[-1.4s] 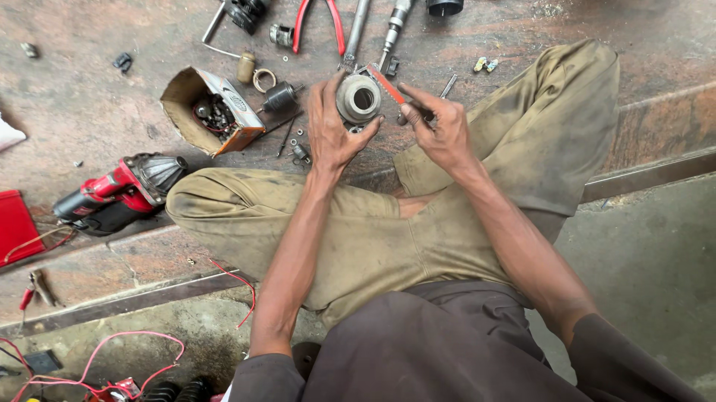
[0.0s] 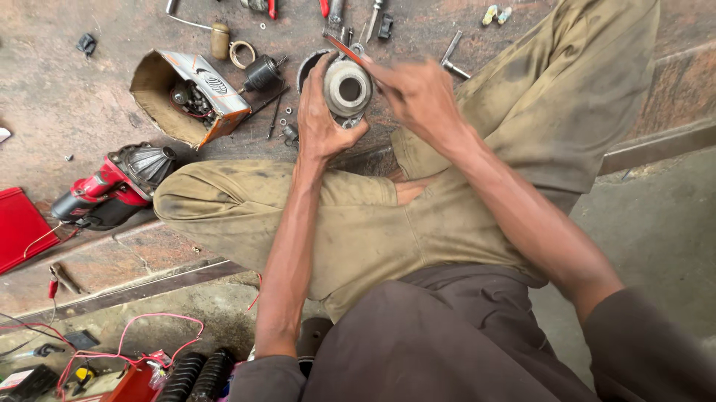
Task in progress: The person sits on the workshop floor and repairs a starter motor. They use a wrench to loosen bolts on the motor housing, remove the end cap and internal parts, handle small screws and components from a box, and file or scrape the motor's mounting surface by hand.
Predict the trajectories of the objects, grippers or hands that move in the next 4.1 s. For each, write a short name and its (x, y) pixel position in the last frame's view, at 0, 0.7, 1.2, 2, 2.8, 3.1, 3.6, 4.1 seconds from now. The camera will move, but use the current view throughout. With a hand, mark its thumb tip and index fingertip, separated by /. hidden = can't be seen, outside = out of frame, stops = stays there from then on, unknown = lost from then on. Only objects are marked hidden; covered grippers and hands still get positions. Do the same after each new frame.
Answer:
silver metal starter motor housing: (348, 89) (344, 81) (341, 75) (334, 67) (339, 68) (338, 68) (342, 68) (346, 71)
red hacksaw blade: (356, 58) (364, 61) (374, 90) (375, 95) (375, 101) (372, 96) (371, 122) (367, 108)
left hand: (362, 116)/(329, 54) (365, 109)/(324, 51) (368, 102)/(315, 49) (361, 90)/(306, 39) (358, 89)/(309, 38) (355, 89)/(310, 42) stops
right hand: (385, 85)/(369, 64) (378, 92)/(376, 63) (379, 114)/(381, 89) (382, 116)/(379, 91) (376, 113)/(372, 85) (376, 115)/(375, 80) (367, 122)/(370, 86) (363, 137)/(360, 104)

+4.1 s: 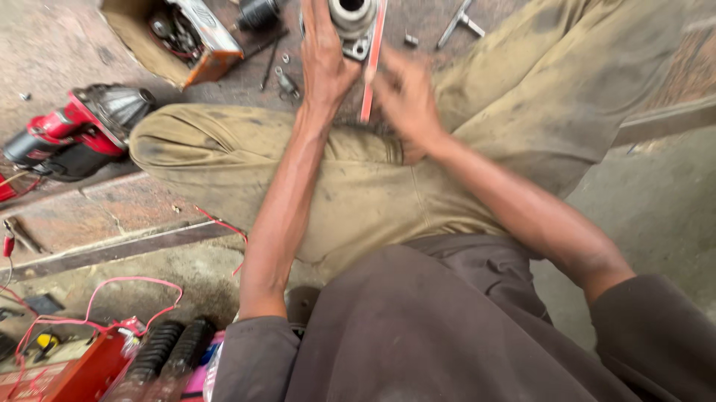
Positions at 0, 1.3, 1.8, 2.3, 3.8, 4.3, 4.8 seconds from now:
silver metal starter motor housing: (352, 16) outside outside (385, 1) (370, 7) stops
red hacksaw blade: (374, 58) (389, 32) (378, 30) (390, 54) (392, 40) (366, 4) outside
left hand: (363, 34)/outside (408, 37)/outside (400, 43)/outside (396, 56)/outside (379, 59)/outside (389, 41)/outside (388, 36)/outside
right hand: (367, 91)/(366, 54) (408, 40)/(422, 46) (397, 41)/(411, 34) (403, 62)/(410, 52) (406, 65)/(397, 24) (386, 42)/(375, 1) (376, 28)/outside

